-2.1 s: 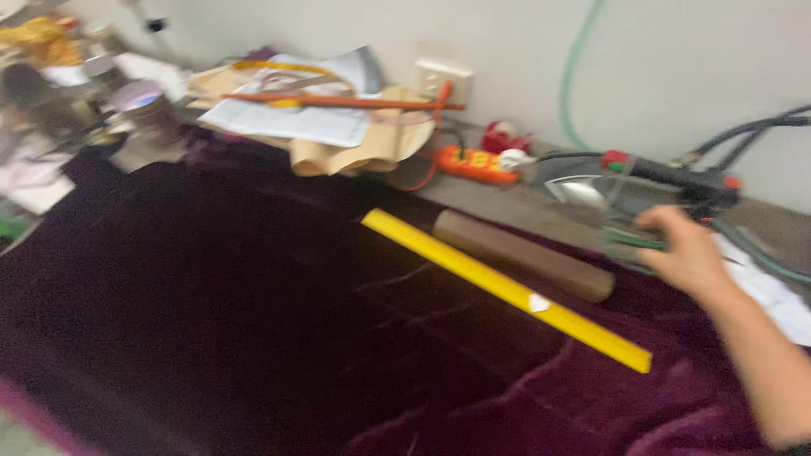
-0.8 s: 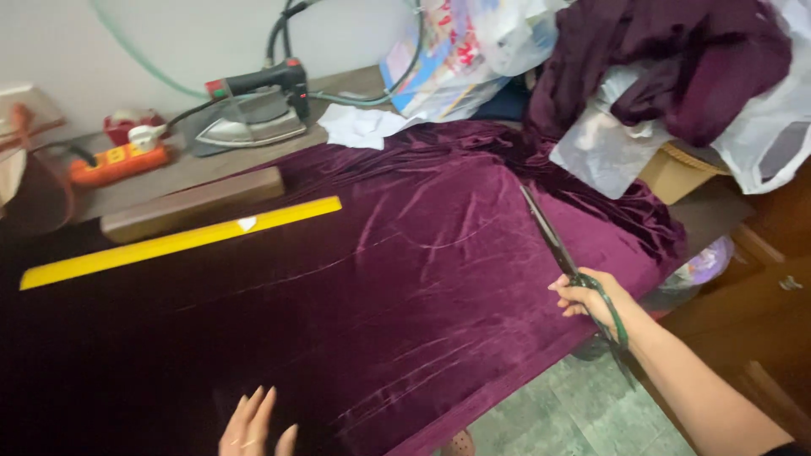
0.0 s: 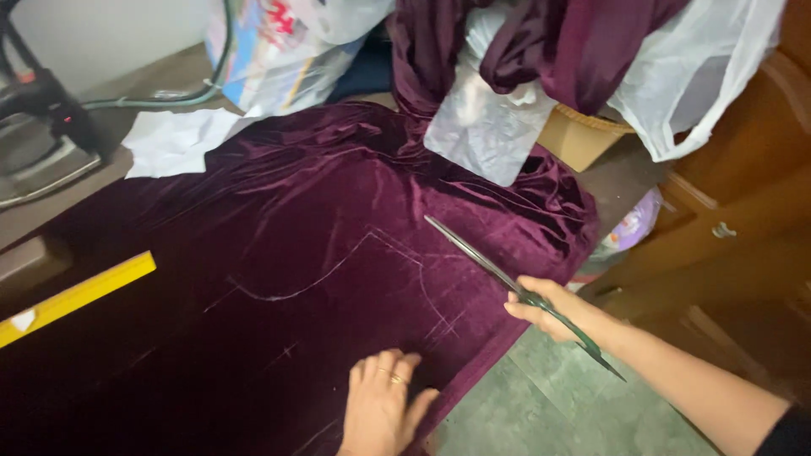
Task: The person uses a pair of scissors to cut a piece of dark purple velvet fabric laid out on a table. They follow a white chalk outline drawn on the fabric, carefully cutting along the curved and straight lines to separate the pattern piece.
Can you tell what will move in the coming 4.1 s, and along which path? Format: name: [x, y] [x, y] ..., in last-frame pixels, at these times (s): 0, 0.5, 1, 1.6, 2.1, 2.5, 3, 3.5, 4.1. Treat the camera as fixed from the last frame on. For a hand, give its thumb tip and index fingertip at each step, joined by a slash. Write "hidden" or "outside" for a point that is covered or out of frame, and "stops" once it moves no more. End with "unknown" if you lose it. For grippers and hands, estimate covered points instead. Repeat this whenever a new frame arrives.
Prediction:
green-handled tailor's scissors: [522, 293] [568, 356] [596, 414] [602, 445] [569, 425] [570, 427] [570, 421] [566, 409] [568, 412]
left hand: [438, 394]/[417, 358] [463, 400]/[453, 378] [459, 377]/[450, 372] [463, 375]/[451, 374] [465, 378]/[447, 371] [448, 365]/[425, 307] [452, 367]/[427, 306] [458, 364]/[433, 304] [459, 366]/[433, 306]
right hand: [505, 308]/[516, 309] [561, 363]/[558, 376] [614, 436]/[596, 429] [612, 451]/outside [573, 432]/[556, 429] [566, 432]/[554, 417] [560, 430]/[557, 416] [553, 417]/[556, 433] [553, 416]/[570, 446]

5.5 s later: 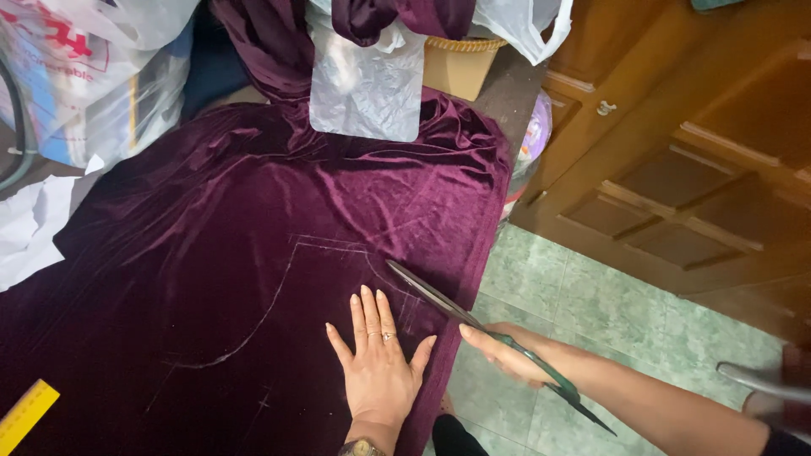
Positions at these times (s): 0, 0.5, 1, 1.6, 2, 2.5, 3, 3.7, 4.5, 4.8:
green-handled tailor's scissors: [482, 328] [456, 320] [489, 306] [461, 165] [459, 176] [460, 168] [469, 201] [509, 225] [492, 236] [493, 241]
left hand: [433, 338]/[380, 294] [432, 340]/[377, 295] [433, 335]/[377, 292] [445, 224]/[444, 190] [443, 235]/[441, 195] [435, 244]/[407, 208] [425, 281]/[408, 259] [448, 289]/[434, 272] [450, 290]/[433, 263] [376, 285]/[328, 258]
right hand: [461, 325]/[496, 357] [430, 315]/[465, 343] [474, 318]/[479, 321] [464, 182]/[442, 168] [467, 190]/[462, 185] [462, 183]/[468, 178] [470, 221]/[488, 210] [508, 234]/[528, 247] [491, 240]/[520, 257] [495, 243]/[524, 262]

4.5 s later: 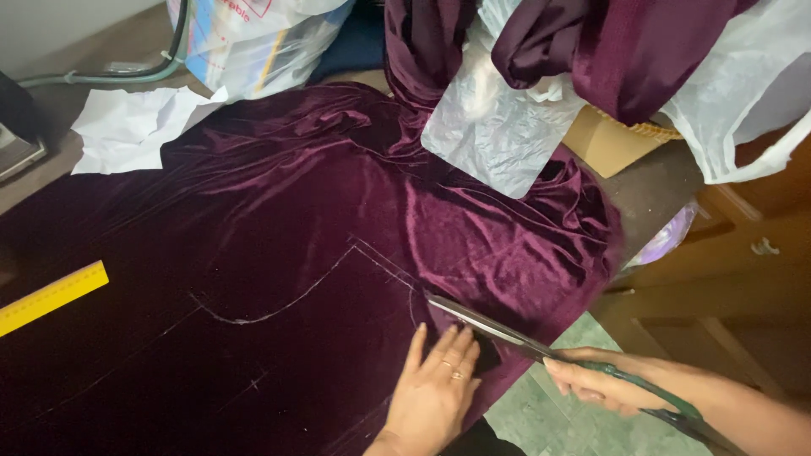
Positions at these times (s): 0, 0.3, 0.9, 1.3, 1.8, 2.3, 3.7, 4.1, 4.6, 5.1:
green-handled tailor's scissors: [551, 355] [549, 359] [525, 351] [512, 354] [506, 353] [516, 345] [485, 328] [486, 326] [471, 314] [463, 309]
left hand: [475, 379]/[472, 342] [404, 332]/[371, 284] [417, 339]/[376, 282] [416, 342]/[376, 286] [416, 343]/[377, 287] [418, 341]/[377, 284] [418, 339]/[369, 283] stops
right hand: [547, 361]/[572, 396] [550, 365]/[573, 402] [517, 360]/[531, 389] [507, 357]/[519, 394] [498, 360]/[509, 390] [498, 353]/[522, 368] [465, 333]/[489, 352] [466, 334]/[498, 348] [449, 319]/[470, 341] [441, 315]/[474, 330]

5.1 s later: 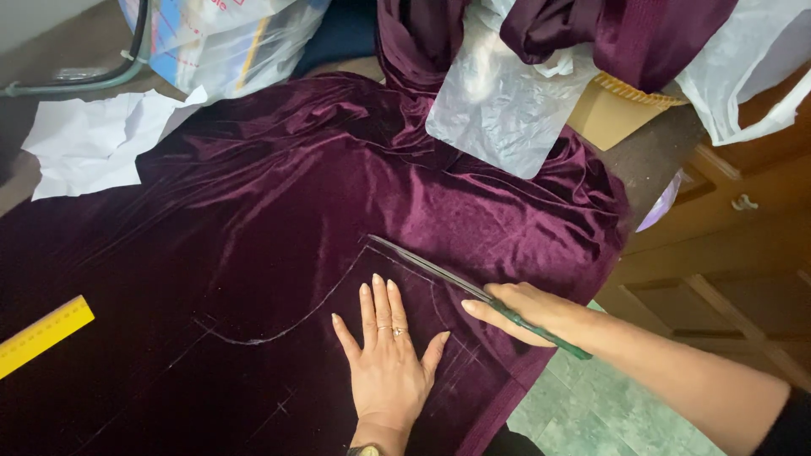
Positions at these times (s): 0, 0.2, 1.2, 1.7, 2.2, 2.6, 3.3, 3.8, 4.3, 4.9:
green-handled tailor's scissors: [488, 299] [488, 299] [490, 263] [486, 209] [475, 202] [451, 178] [421, 134] [424, 128] stops
left hand: [447, 335]/[390, 285] [446, 335]/[390, 286] [393, 292]/[332, 255] [372, 264]/[311, 241] [436, 288]/[400, 264] [430, 292]/[397, 266] stops
right hand: [467, 307]/[500, 318] [466, 306]/[503, 319] [482, 276]/[514, 297] [485, 221]/[516, 230] [474, 217]/[508, 217] [456, 192]/[491, 185] [436, 145]/[455, 139] [437, 145]/[450, 120] stops

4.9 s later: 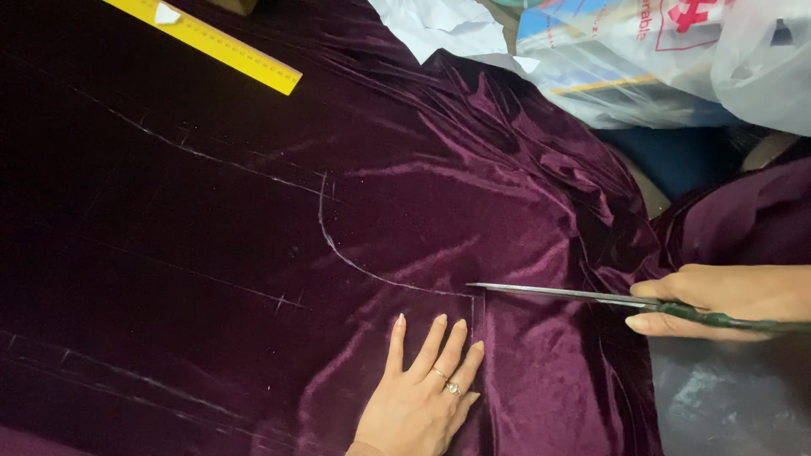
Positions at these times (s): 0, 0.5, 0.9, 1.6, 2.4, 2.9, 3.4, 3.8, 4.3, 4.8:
green-handled tailor's scissors: [644, 303] [642, 306] [625, 312] [616, 312] [617, 309] [590, 309] [578, 310] [581, 309] [545, 309] [542, 311]
right hand: [632, 326]/[674, 328] [631, 329]/[673, 333] [617, 335]/[660, 341] [601, 336]/[641, 337] [598, 330]/[643, 332] [578, 332]/[615, 335] [563, 331]/[599, 334] [564, 330]/[600, 332] [530, 330]/[563, 334] [527, 331]/[554, 337]

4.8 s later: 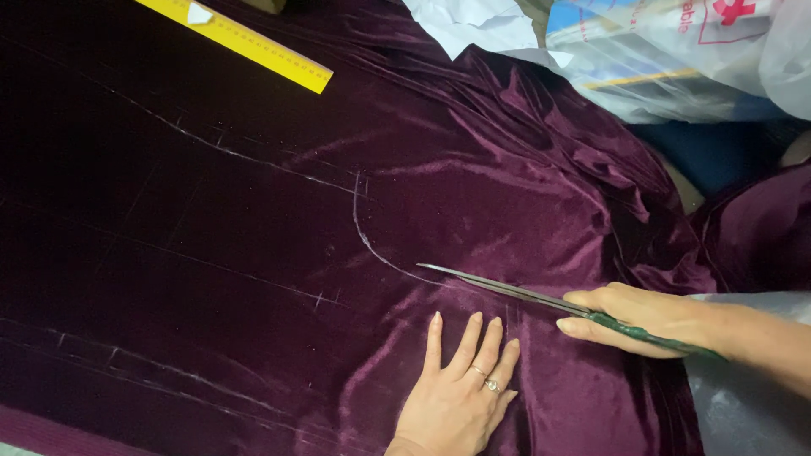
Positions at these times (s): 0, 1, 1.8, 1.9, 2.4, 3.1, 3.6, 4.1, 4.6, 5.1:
green-handled tailor's scissors: [577, 309] [570, 323] [543, 325] [544, 327] [540, 333] [537, 334] [527, 340] [523, 347] [516, 346] [505, 353]
left hand: [515, 395]/[518, 341] [471, 379]/[462, 309] [397, 316]/[357, 236] [399, 316]/[355, 235] [400, 316]/[348, 235] [400, 320]/[349, 237] [398, 319]/[349, 238] [397, 317]/[348, 237] [353, 256]/[348, 177] [354, 257]/[350, 178]
right hand: [561, 329]/[588, 335] [551, 338]/[588, 351] [523, 342]/[559, 356] [523, 343]/[558, 356] [521, 346]/[554, 360] [513, 347]/[549, 365] [501, 351]/[536, 368] [499, 357]/[537, 376] [490, 353]/[527, 377] [480, 360]/[512, 384]

